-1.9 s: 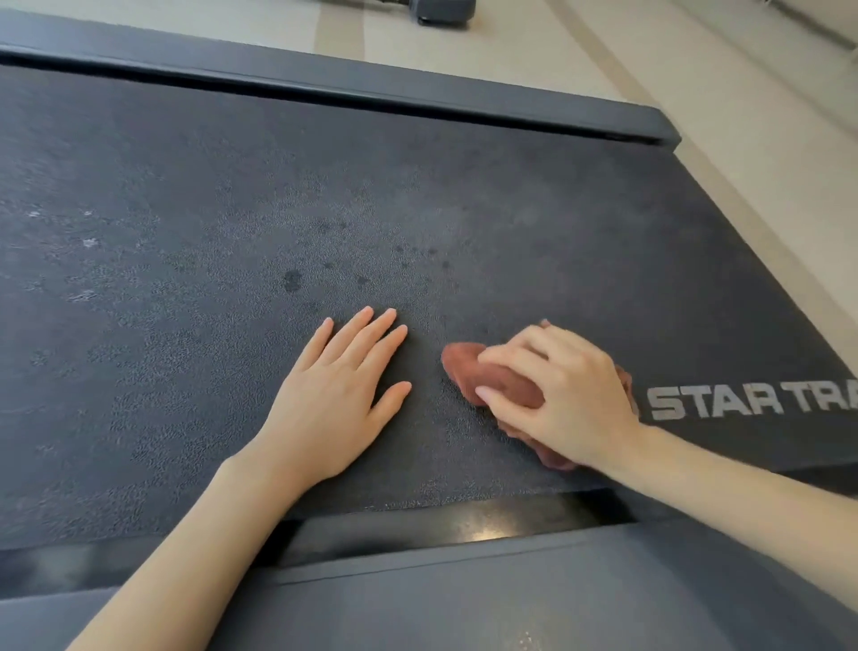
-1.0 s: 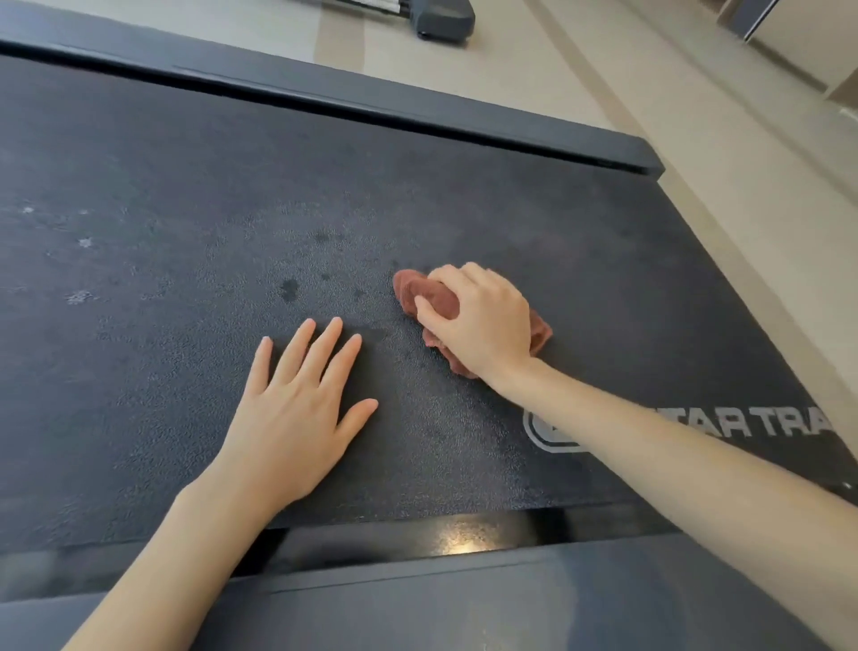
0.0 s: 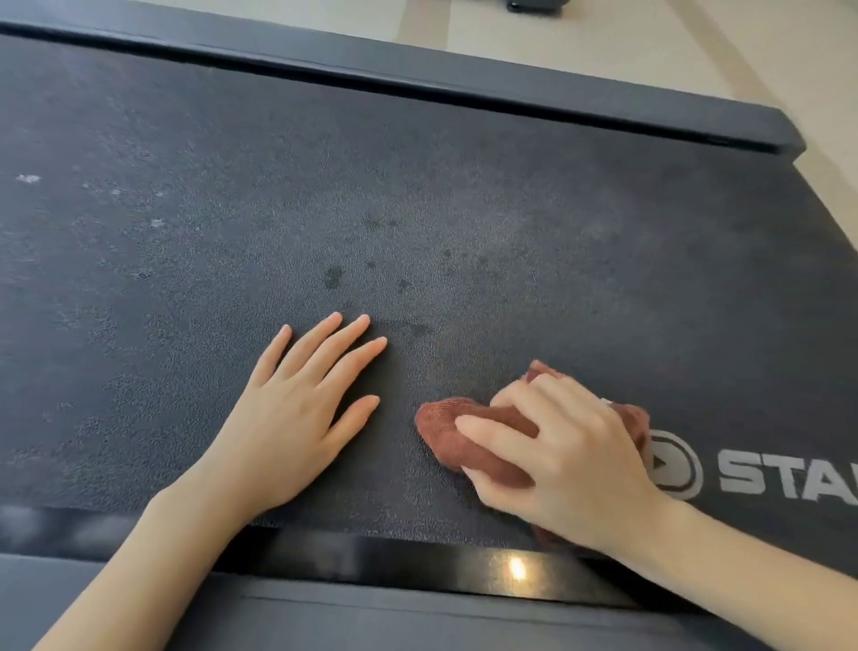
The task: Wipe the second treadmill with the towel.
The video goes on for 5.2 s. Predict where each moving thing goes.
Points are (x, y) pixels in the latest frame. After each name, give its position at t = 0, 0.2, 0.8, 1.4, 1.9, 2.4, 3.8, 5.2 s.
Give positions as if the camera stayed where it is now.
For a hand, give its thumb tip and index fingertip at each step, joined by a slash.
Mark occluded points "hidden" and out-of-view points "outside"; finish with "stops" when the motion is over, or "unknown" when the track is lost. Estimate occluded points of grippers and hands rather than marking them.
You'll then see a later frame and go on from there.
reddish-brown towel: (530, 447) (510, 335) (476, 371) (432, 231) (376, 356) (347, 394) (225, 242) (184, 200)
left hand: (377, 396)/(381, 345) (374, 395)/(380, 347) (351, 385)/(367, 350) (227, 385)/(257, 336) (223, 381)/(235, 323) (189, 385)/(200, 322) (42, 407)/(38, 354) outside/(23, 371)
right hand: (472, 443)/(472, 422) (457, 317)/(463, 302) (416, 361)/(429, 347) (378, 195)/(397, 188) (313, 354)/(324, 336) (292, 390)/(300, 377) (149, 235)/(162, 215) (93, 182)/(124, 171)

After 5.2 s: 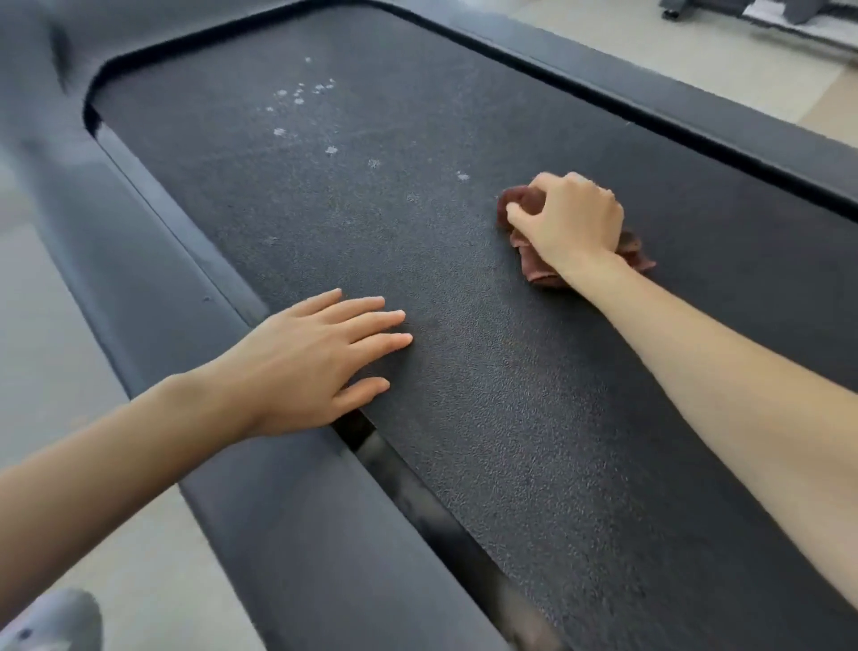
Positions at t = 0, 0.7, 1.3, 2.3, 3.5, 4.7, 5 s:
reddish-brown towel: (563, 238) (474, 288) (445, 291) (294, 305) (394, 226) (383, 174) (282, 220)
left hand: (393, 376)/(416, 329) (320, 299)/(351, 263) (316, 275)/(353, 247) (196, 207)/(243, 185) (246, 208)/(291, 186) (162, 181)/(209, 166) (166, 186)/(210, 171)
right hand: (513, 199)/(532, 196) (416, 256)/(440, 250) (405, 256)/(424, 252) (268, 282)/(293, 279) (362, 201)/(382, 201) (348, 139)/(371, 143) (244, 206)/(268, 202)

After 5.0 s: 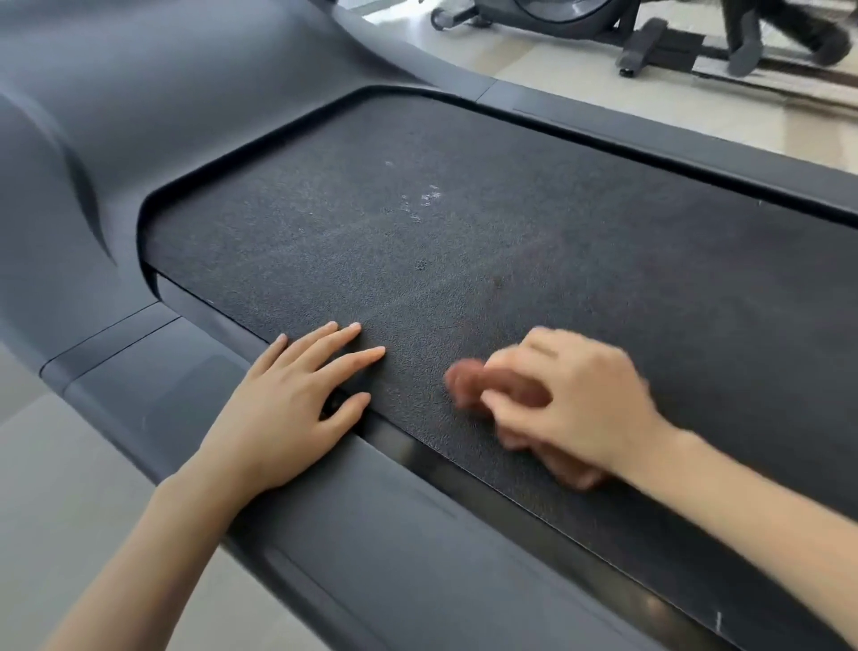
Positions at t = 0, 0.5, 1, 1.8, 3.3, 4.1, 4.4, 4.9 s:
reddish-brown towel: (547, 409) (482, 346) (557, 260) (562, 424) (467, 302) (469, 266) (346, 329) (340, 313)
left hand: (368, 390)/(388, 343) (344, 367)/(342, 323) (339, 372)/(342, 325) (332, 369)/(342, 326) (290, 295)/(304, 258) (237, 279)/(271, 241) (248, 287)/(273, 252) (243, 285)/(270, 251)
right hand: (488, 399)/(493, 378) (420, 327)/(438, 318) (509, 231)/(527, 223) (504, 416)/(492, 394) (427, 293)/(430, 278) (423, 235)/(458, 217) (308, 328)/(320, 299) (305, 304)/(314, 285)

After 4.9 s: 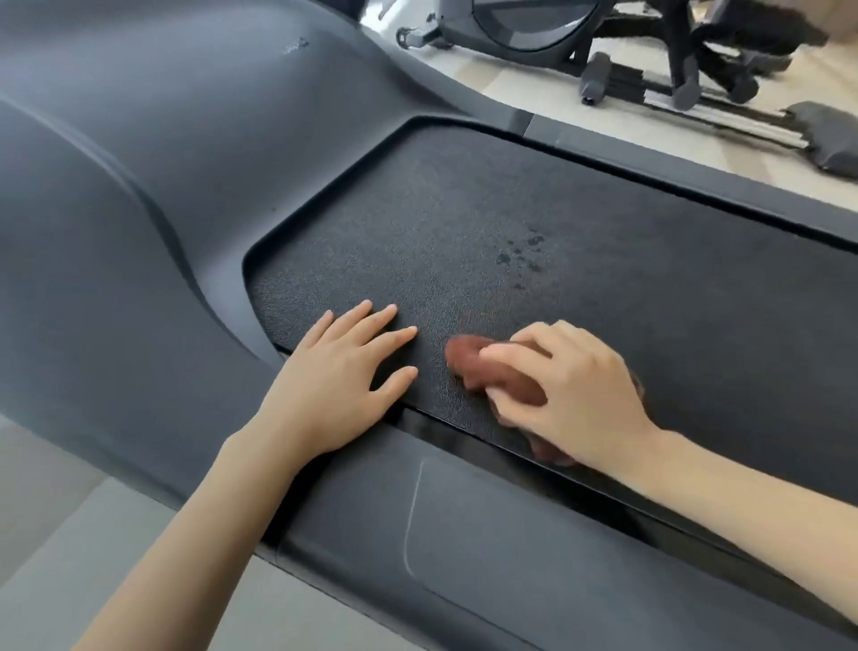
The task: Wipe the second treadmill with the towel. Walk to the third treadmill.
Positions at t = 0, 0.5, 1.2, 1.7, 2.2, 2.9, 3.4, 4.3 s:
reddish-brown towel: (540, 389) (535, 249) (487, 302) (411, 244) (394, 274) (466, 323) (458, 323) outside
left hand: (412, 364)/(418, 318) (402, 341)/(396, 312) (377, 345)/(371, 315) (335, 362)/(326, 331) (321, 351)/(291, 318) (332, 358)/(313, 327) (289, 359)/(294, 330) unknown
right hand: (495, 381)/(490, 357) (497, 225)/(503, 215) (441, 291)/(442, 276) (363, 227)/(362, 209) (345, 262)/(346, 245) (417, 321)/(416, 301) (411, 331)/(412, 311) unknown

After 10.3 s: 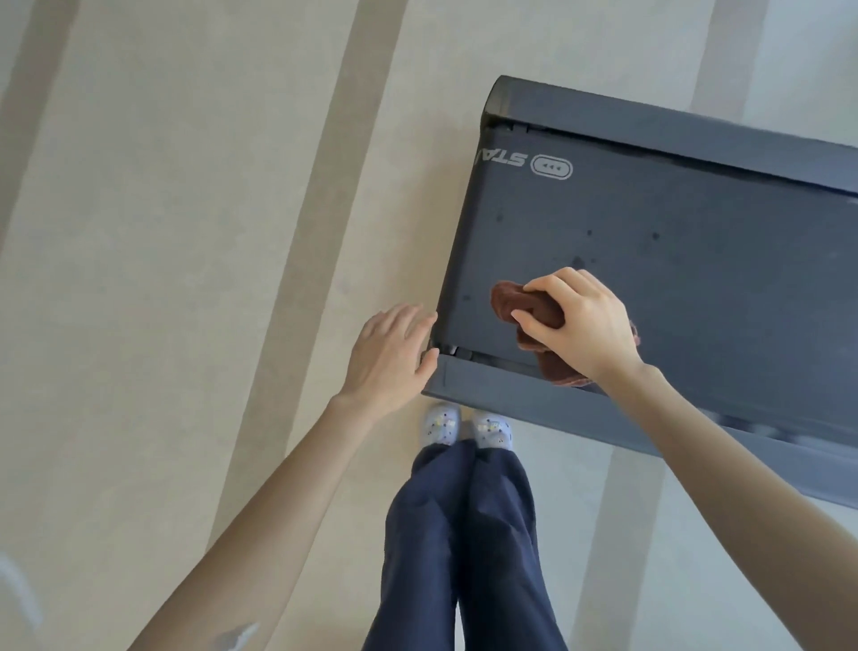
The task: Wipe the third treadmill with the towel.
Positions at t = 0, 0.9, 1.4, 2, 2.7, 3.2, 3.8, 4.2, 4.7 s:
reddish-brown towel: (556, 329) (501, 288) (490, 311) (490, 341) (511, 313) (529, 351) (550, 352) (595, 298) (653, 332)
left hand: (430, 346)/(429, 312) (458, 339)/(449, 313) (452, 336)/(446, 312) (446, 338)/(438, 315) (454, 325)/(452, 305) (505, 310)/(506, 280) (513, 307)/(516, 285) (514, 311)/(516, 286) (514, 315)/(516, 290)
right hand: (522, 309)/(530, 293) (479, 274)/(484, 268) (467, 300)/(470, 294) (469, 334)/(469, 329) (493, 302)/(496, 294) (515, 344)/(519, 336) (538, 341)/(543, 334) (585, 277)/(596, 275) (652, 313)/(666, 314)

